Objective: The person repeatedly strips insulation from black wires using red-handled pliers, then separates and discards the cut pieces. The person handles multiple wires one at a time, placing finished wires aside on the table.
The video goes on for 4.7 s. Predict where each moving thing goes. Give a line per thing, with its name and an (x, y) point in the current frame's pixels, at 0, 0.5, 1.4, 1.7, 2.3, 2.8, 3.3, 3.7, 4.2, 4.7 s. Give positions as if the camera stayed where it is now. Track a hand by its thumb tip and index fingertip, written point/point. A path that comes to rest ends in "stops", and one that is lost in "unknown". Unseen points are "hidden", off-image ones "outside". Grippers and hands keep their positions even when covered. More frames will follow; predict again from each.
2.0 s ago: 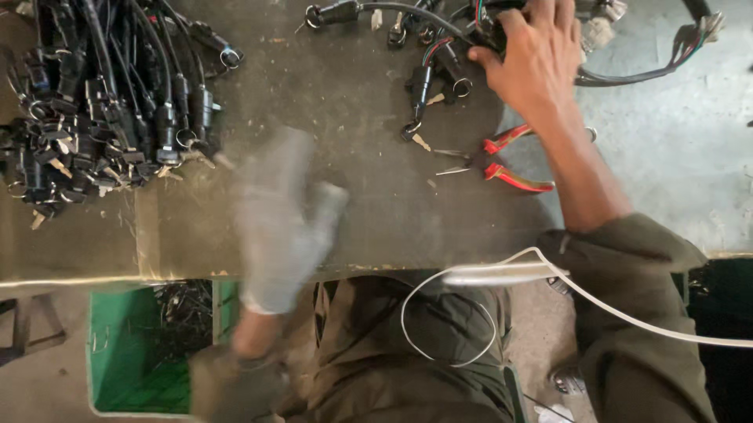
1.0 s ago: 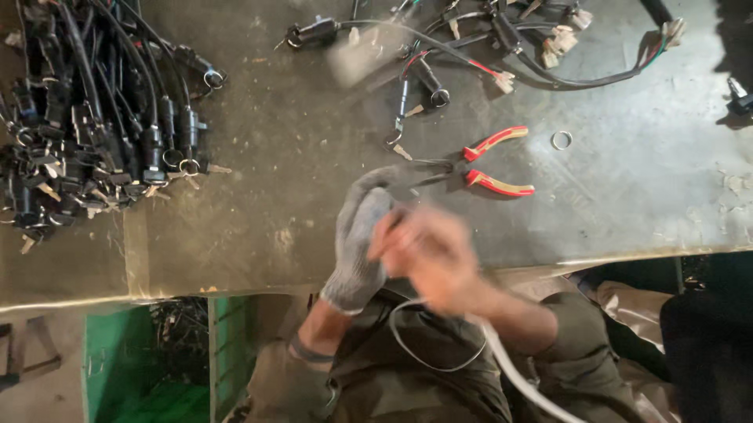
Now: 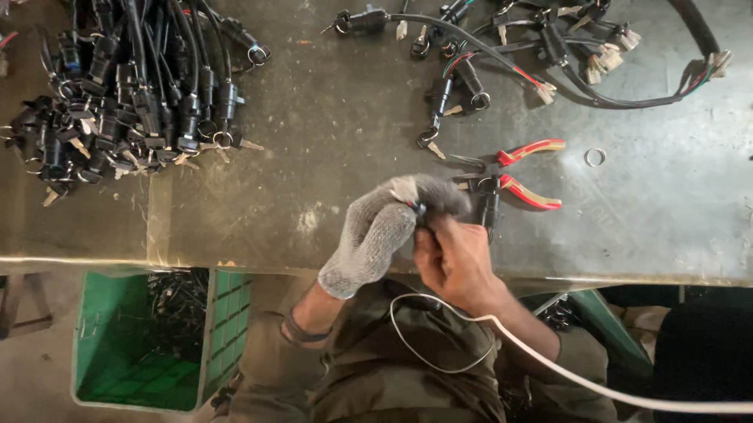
black key switch with cable: (441, 221) (439, 229) (492, 260) (432, 214) (401, 233) (397, 224) (413, 193) (409, 199) (420, 194) (407, 170)
left hand: (408, 216)/(421, 206) (423, 233)/(425, 219) (463, 285)/(468, 262) (421, 221)/(441, 203) (428, 236)/(419, 218) (446, 242)/(439, 209) (449, 240)/(435, 186) (447, 251)/(453, 213) (438, 245)/(447, 228) (399, 211)/(410, 187)
right hand: (419, 233)/(425, 230) (436, 239)/(434, 243) outside (492, 190)/(479, 180) (459, 232)/(444, 201) (460, 240)/(451, 207) (458, 234)/(445, 223) (451, 237)/(449, 232) (443, 245)/(425, 226) (473, 215)/(508, 159)

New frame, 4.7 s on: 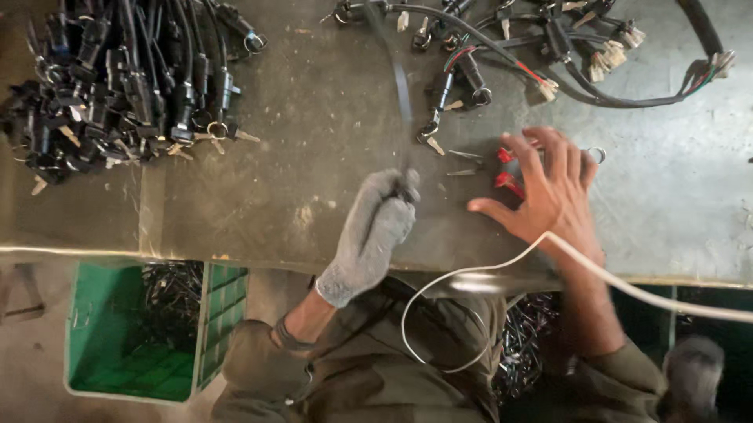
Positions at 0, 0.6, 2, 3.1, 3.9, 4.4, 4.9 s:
red-handled pliers: (505, 168) (468, 224) (457, 247) (478, 183) (477, 176) (477, 176) (486, 207)
black key switch with cable: (406, 165) (446, 210) (455, 218) (248, 167) (257, 99) stops
black key switch with cable: (388, 8) (388, 8) (388, 8) (388, 8) (455, 162) (388, 171) (429, 205)
left hand: (398, 206)/(409, 183) (409, 234)/(422, 201) (417, 246)/(418, 205) (299, 167)/(261, 109) (418, 198)/(412, 149) (415, 221)/(403, 168) (435, 241)/(419, 170)
right hand: (472, 212)/(508, 155) (455, 230)/(447, 202) (441, 254)/(450, 231) (450, 195)/(485, 161) (571, 101)/(563, 95) (472, 160)/(522, 103) (458, 216)/(455, 200)

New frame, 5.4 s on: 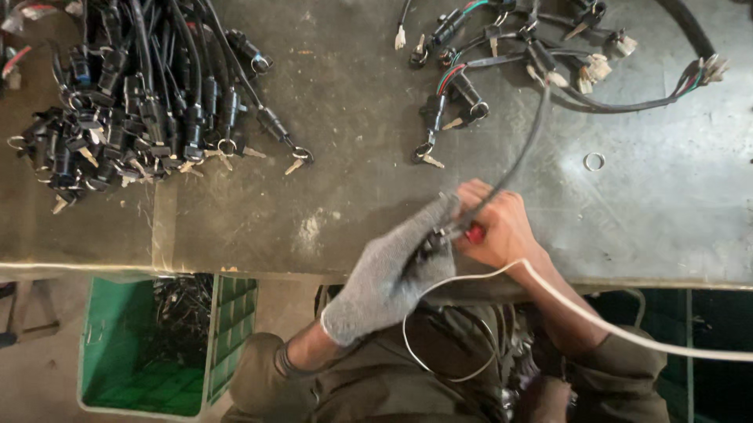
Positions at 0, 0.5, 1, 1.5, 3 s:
red-handled pliers: (472, 233) (472, 183) stops
black key switch with colored wires: (434, 113) (434, 113) (446, 110) (408, 139) hidden
black key switch with colored wires: (467, 89) (467, 89) (467, 89) (427, 113) hidden
left hand: (441, 263)/(439, 200) (359, 168)/(336, 108) (455, 131)/(436, 99) (421, 151)/(420, 149) (438, 153)/(444, 102)
right hand: (454, 234)/(453, 204) (525, 76)/(548, 41) (508, 75)/(516, 36) (466, 124)/(450, 106) (514, 150)/(519, 126)

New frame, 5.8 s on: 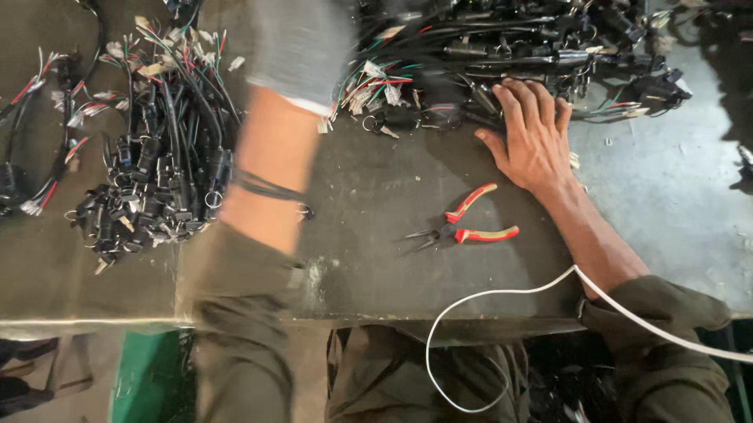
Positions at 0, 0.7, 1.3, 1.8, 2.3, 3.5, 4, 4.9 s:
bunch of black key switches: (159, 165) (153, 172) (51, 187) (79, 191) stops
black key switch with cable: hidden hidden hidden hidden (266, 167) (266, 167) (266, 167) (281, 172)
tangled heap of wired key switches: (506, 65) (506, 65) (506, 65) (506, 65) (506, 65) (477, 94) (459, 97) (471, 111)
right hand: (478, 135)/(500, 85) (499, 130)/(504, 115) (494, 175)/(496, 163) (497, 199)/(510, 178) (492, 167)/(520, 111) (483, 128)/(497, 84) (567, 141)/(606, 80) (538, 113)/(571, 93)

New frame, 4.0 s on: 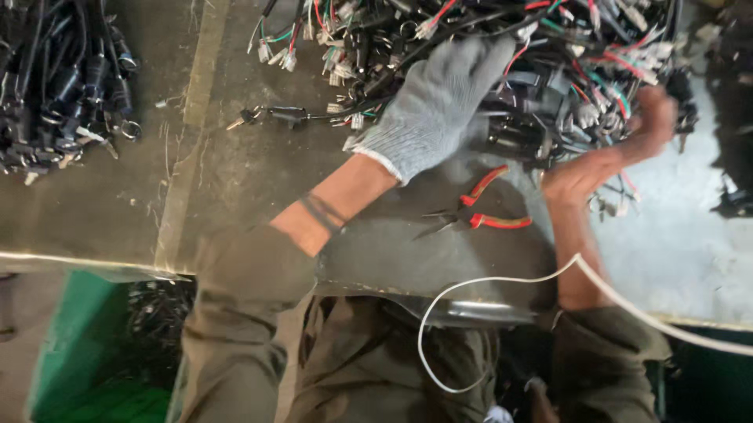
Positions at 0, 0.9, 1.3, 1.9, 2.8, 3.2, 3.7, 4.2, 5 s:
red-handled pliers: (473, 211) (473, 211) (473, 211) (459, 230) (438, 227) (460, 214) (460, 202) (439, 229) (449, 255)
black key switch with cable: (292, 115) (295, 124) (280, 182) (393, 217) (361, 218) (336, 212) (336, 215) (387, 227) (423, 261)
tangled heap of wired key switches: (518, 71) (527, 87) (485, 101) stops
left hand: (476, 107)/(503, 45) (310, 133)/(297, 118) (321, 206)/(288, 166) (416, 246)/(399, 192) (377, 231)/(350, 192) (354, 229)/(327, 198) (359, 231)/(334, 204) (411, 252)/(381, 197) (427, 292)/(429, 235)
right hand: (591, 141)/(636, 88) (559, 112)/(595, 97) (470, 226)/(476, 186) (445, 237)/(454, 224) (431, 232)/(448, 221) (451, 217)/(467, 205) (456, 209)/(477, 198) (444, 243)/(439, 216) (420, 244)/(437, 234)

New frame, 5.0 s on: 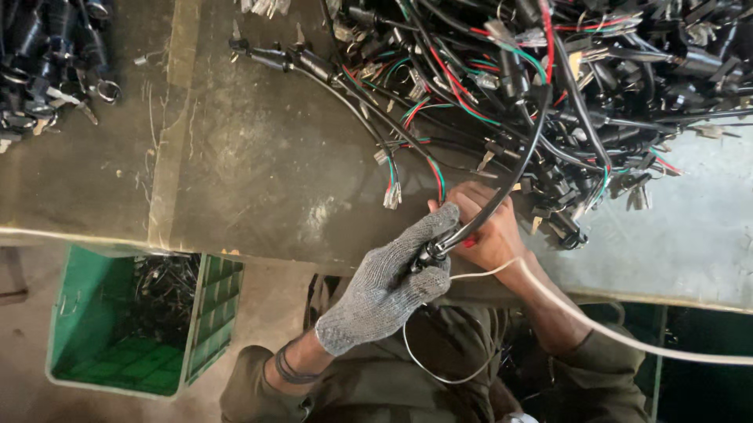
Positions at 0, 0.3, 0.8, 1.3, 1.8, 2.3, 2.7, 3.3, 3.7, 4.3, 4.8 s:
red-handled pliers: (468, 239) (454, 214) (458, 215) (458, 215) (458, 215) (458, 215) (458, 215) (458, 215) (474, 207) (482, 227) (458, 238)
bunch of black key switches: (52, 61) (52, 61) (52, 61) outside outside stops
black key switch with cable: (440, 247) (372, 231) (268, 165) (268, 165) (268, 165) (277, 132) (251, 132) stops
black key switch with cable: (320, 67) (320, 67) (320, 67) (320, 67) (320, 67) (363, 83) (334, 164) (330, 203) (289, 284) (375, 218) (427, 247)
left hand: (440, 275)/(444, 212) (385, 230)/(368, 173) (230, 141)/(205, 93) (143, 66)/(87, 9) (290, 186)/(239, 114) (304, 194)/(292, 142) (352, 197)/(320, 137) (346, 218)/(349, 200) (316, 298)/(305, 250) (395, 241)/(370, 182) (433, 272)/(421, 201)
right hand: (431, 218)/(450, 208) (442, 230)/(468, 197) (412, 156)/(425, 132) (422, 148)/(430, 136) (426, 142)/(436, 129) (455, 125)/(457, 117) (512, 147)/(503, 135) (493, 141)/(521, 93) (469, 228)/(491, 189) (474, 238)/(471, 210) (443, 238)/(442, 212)

